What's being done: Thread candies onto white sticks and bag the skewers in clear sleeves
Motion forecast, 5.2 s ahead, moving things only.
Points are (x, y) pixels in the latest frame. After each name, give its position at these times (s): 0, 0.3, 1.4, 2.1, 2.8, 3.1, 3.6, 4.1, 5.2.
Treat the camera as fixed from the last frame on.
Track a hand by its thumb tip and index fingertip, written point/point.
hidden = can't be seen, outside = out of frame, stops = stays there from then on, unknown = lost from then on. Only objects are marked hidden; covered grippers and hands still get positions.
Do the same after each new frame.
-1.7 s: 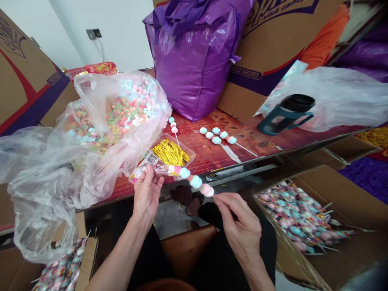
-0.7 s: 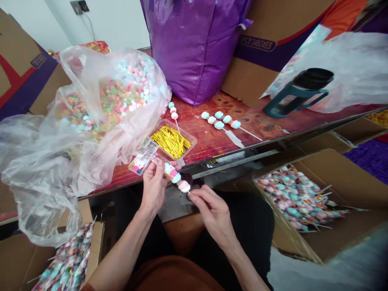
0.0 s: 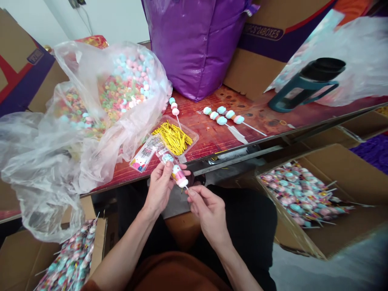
pink and blue candy skewer: (173, 168) (174, 165) (170, 169) (171, 169) (175, 168) (169, 168) (154, 164) (135, 154) (180, 156)
clear printed sleeve: (169, 161) (170, 160) (163, 161) (166, 161) (175, 166) (169, 167) (153, 164) (135, 152) (181, 153)
left hand: (174, 161)/(178, 165) (179, 165)/(183, 169) (172, 161)/(175, 162) (174, 162)/(179, 165) (183, 179)/(195, 180) (169, 178)/(182, 176) (169, 178)/(177, 171) (139, 166)/(144, 170) (176, 174)/(172, 172)
right hand: (188, 189)/(184, 192) (187, 186)/(182, 189) (187, 189)/(179, 190) (187, 194)/(182, 194) (185, 196)/(185, 209) (183, 197)/(180, 207) (168, 187)/(165, 186) (174, 140)/(170, 144) (180, 174)/(176, 180)

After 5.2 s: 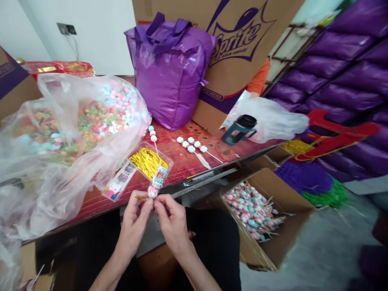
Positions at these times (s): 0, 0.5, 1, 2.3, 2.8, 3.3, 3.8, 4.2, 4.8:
pink and blue candy skewer: (157, 182) (160, 195) (163, 192) (160, 187) (174, 202) (178, 227) (175, 207) (204, 204) hidden
clear printed sleeve: (158, 179) (161, 193) (164, 190) (161, 185) (176, 199) (178, 229) (175, 204) (203, 202) hidden
gold twist tie: (143, 198) (153, 215) hidden (154, 216) (166, 222) (178, 213) (180, 228) (202, 221) hidden
left hand: (153, 201)/(149, 199) (155, 207)/(155, 213) (157, 208)/(157, 206) (160, 204)/(156, 209) (154, 206)/(164, 200) unknown
right hand: (156, 201)/(153, 207) (158, 210)/(155, 215) (160, 207)/(157, 212) (161, 209)/(159, 211) (170, 211)/(170, 219) (180, 217)/(180, 223) (186, 227)/(179, 239) (207, 228)/(205, 236) (159, 212)/(156, 211)

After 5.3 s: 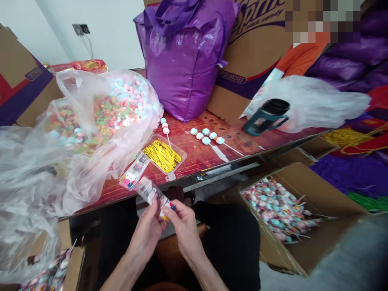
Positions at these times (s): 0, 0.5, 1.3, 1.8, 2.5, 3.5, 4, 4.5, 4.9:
blue candy skewer: (199, 136) (199, 136) (202, 138) (191, 184) (185, 196) (192, 193) (187, 197) (191, 196) (185, 200)
clear printed sleeve: (153, 196) (171, 199) (150, 171) (151, 177) (148, 181) (147, 183) (148, 184) (149, 184) (151, 186)
left hand: (158, 199)/(161, 202) (170, 192)/(169, 196) (141, 164)/(142, 172) (143, 167)/(145, 175) (142, 171)/(141, 173) (140, 175)/(140, 183) (143, 175)/(142, 182) stops
right hand: (162, 206)/(163, 212) (188, 196)/(186, 213) (217, 152)/(213, 154) (218, 199)/(212, 199) (213, 206)/(207, 208) (216, 213)/(212, 211) (216, 216)/(210, 214) (217, 217)/(212, 215) (208, 218)/(204, 217)

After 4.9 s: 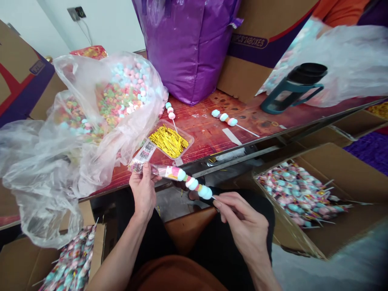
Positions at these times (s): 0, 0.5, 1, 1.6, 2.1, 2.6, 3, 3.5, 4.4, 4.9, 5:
blue candy skewer: (192, 184) (191, 187) (186, 184) (181, 182) (178, 182) (177, 181) (164, 178) (138, 165) (142, 155) (142, 152) (143, 151)
clear printed sleeve: (157, 171) (157, 172) (163, 173) (167, 171) (166, 169) (171, 176) (160, 175) (135, 162) (143, 152) (142, 149) (143, 148)
left hand: (149, 161)/(150, 167) (151, 163)/(150, 164) (158, 165)/(159, 168) (171, 169)/(171, 170) (171, 169)/(175, 171) (179, 177)/(182, 178) (170, 180)/(175, 179) (147, 177)/(155, 171) (142, 167)/(145, 171) (144, 165)/(140, 168) (144, 165)/(140, 168)
right hand: (216, 201)/(213, 199) (216, 202)/(213, 202) (210, 202)/(204, 200) (205, 201)/(198, 202) (195, 200)/(193, 210) (189, 196)/(191, 211) (182, 199)/(177, 211) (154, 180)/(156, 200) (171, 131)/(170, 133) (173, 133)/(173, 135) (174, 133)/(173, 135)

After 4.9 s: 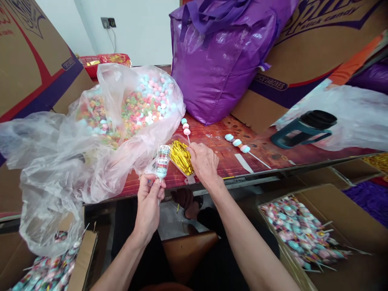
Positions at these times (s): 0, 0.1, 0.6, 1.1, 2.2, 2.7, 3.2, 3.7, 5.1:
blue candy skewer: (162, 164) (162, 164) (170, 162) (195, 176) (210, 185) (217, 236) (226, 208) hidden hidden
clear printed sleeve: (162, 161) (163, 161) (171, 159) (197, 173) (211, 183) (217, 239) (225, 205) hidden hidden
gold twist tie: hidden hidden (179, 168) (177, 187) (210, 212) (219, 214) (238, 240) hidden hidden
clear printed sleeve: hidden hidden hidden hidden hidden hidden hidden (159, 165) (198, 205)
left hand: (163, 179)/(156, 180) (162, 179)/(156, 180) (168, 181)/(163, 180) (186, 188)/(178, 195) (208, 206)/(198, 206) (211, 203)/(219, 229) (246, 237)/(243, 237) (157, 171)/(156, 168) (201, 199)/(195, 203)
right hand: (190, 148)/(189, 150) (191, 149)/(188, 151) (183, 171)/(183, 174) (185, 194)/(186, 197) (208, 211)/(201, 207) (221, 218)/(217, 223) (238, 246)/(231, 238) (285, 218)/(268, 214) (215, 204)/(213, 221)

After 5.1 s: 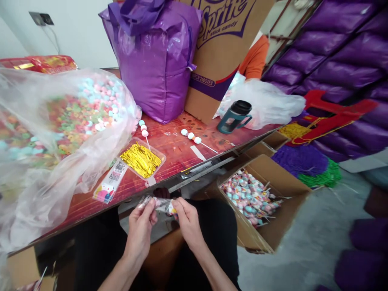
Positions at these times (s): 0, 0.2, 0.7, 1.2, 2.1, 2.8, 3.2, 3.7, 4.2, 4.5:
blue candy skewer: (191, 136) (191, 136) (192, 137) (178, 200) (166, 213) (157, 209) (157, 210) (164, 226) (118, 185) (117, 179)
clear printed sleeve: (159, 205) (162, 201) (158, 199) (150, 200) (156, 207) (156, 208) (156, 208) (164, 224) (117, 183) (115, 176)
left hand: (158, 199)/(156, 204) (159, 195)/(155, 199) (153, 190)/(151, 197) (148, 192)/(148, 200) (150, 199)/(151, 202) (157, 206)/(160, 207) (161, 215)/(167, 217) (169, 233)/(178, 226) (119, 199)/(126, 199) (117, 195)/(118, 196)
right hand: (174, 200)/(176, 215) (178, 194)/(181, 209) (204, 144)/(203, 145) (199, 214)/(195, 216) (186, 225)/(181, 230) (172, 226)/(174, 237) (168, 226)/(168, 239) (173, 231)/(174, 251) (153, 161)/(152, 164) (156, 157)/(154, 159)

